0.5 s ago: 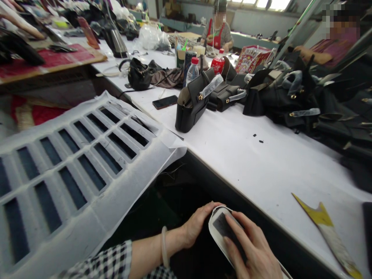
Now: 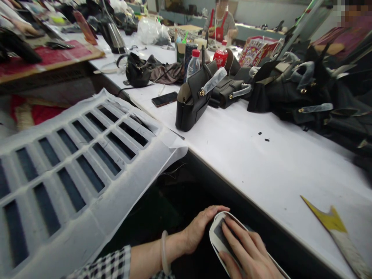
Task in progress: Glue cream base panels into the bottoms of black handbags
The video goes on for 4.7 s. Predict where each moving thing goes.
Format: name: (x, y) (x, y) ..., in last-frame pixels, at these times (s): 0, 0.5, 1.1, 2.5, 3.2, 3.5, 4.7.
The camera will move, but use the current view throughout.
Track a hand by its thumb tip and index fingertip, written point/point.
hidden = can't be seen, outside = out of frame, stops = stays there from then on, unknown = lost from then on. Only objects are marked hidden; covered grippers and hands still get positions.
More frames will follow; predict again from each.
black handbag with cream base: (238, 252) (247, 263) (251, 268) outside (248, 265) (243, 258) outside
left hand: (215, 207)/(228, 210) (218, 209)/(228, 209) (219, 210)/(228, 210) (223, 223)/(231, 217) (214, 205)/(217, 209) (215, 208)/(219, 222) (223, 218)/(227, 208)
right hand: (223, 250)/(223, 224) (223, 245)/(222, 222) (225, 239)/(221, 222) (233, 243)/(231, 220) (232, 247)/(219, 217) (232, 250)/(218, 218) outside

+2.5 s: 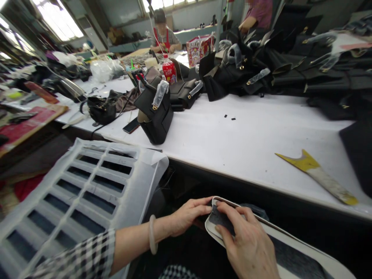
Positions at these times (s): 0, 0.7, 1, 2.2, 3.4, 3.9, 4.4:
black handbag with cream base: (267, 250) (247, 236) (243, 232) (268, 252) (278, 258) (266, 260) (268, 264)
left hand: (213, 210)/(222, 201) (206, 197)/(213, 200) (209, 200)/(220, 210) (214, 206)/(217, 195) outside outside outside
right hand: (228, 223)/(219, 204) (230, 227)/(209, 206) (231, 230)/(210, 208) (339, 272)/(336, 254) unknown

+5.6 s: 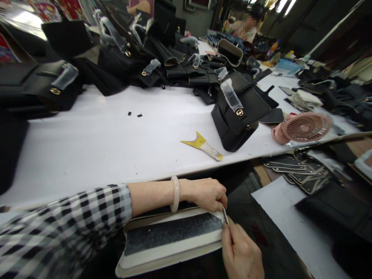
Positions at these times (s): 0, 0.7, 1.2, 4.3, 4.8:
black handbag with cream base: (174, 242) (176, 241) (174, 243) (181, 234) (183, 245)
left hand: (222, 208)/(225, 213) (222, 207)/(225, 212) (220, 208)/(224, 214) (208, 229)/(203, 224) (202, 238)/(202, 226)
right hand: (227, 224)/(221, 220) (227, 215)/(215, 218) (223, 216)/(214, 218) (188, 183)/(189, 187) (200, 213)/(191, 204)

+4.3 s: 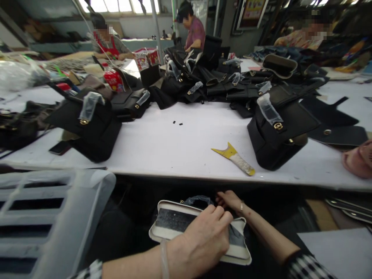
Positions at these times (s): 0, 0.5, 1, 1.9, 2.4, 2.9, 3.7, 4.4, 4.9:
black handbag with cream base: (199, 232) (199, 241) (204, 234) (200, 228) (174, 229) (169, 228) (167, 230) (189, 226) (194, 235)
left hand: (227, 236)/(222, 229) (219, 240)/(221, 230) (174, 187)/(174, 197) (183, 200)/(184, 203) unknown
right hand: (213, 189)/(213, 194) (221, 217)/(213, 209) (193, 191)/(196, 203) (186, 202)/(186, 203) (182, 215)/(171, 202) (153, 232)/(149, 216) (146, 231)/(152, 208) (163, 233)/(153, 212) (158, 229)/(153, 208)

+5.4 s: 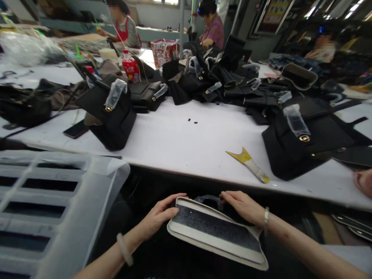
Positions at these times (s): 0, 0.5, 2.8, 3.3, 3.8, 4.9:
black handbag with cream base: (216, 236) (214, 235) hidden (210, 234) (208, 231) (191, 223)
right hand: (221, 190)/(219, 199) (213, 192)/(212, 208) unknown

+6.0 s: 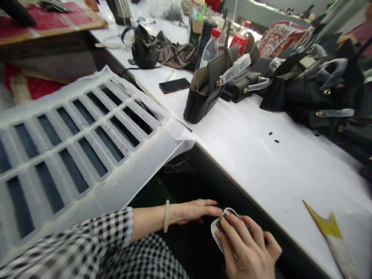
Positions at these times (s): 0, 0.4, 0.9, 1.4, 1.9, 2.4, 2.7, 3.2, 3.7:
black handbag with cream base: (235, 248) (236, 249) (243, 261) (241, 259) (245, 264) (247, 260) (248, 264) (256, 276) (256, 270)
left hand: (221, 213)/(219, 203) (223, 214)/(219, 204) (225, 216)/(231, 211) (227, 218)/(230, 210) (226, 225)/(230, 217) (221, 225)/(227, 219) (219, 223)/(224, 218) (229, 223)/(235, 210) (230, 221)/(238, 208)
right hand: (221, 231)/(219, 218) (225, 232)/(227, 218) (237, 242)/(224, 219) (245, 229)/(240, 223) (223, 214)/(217, 213) (222, 215)/(220, 217) (220, 213)/(220, 217) (225, 214)/(222, 215) (242, 213)/(239, 233)

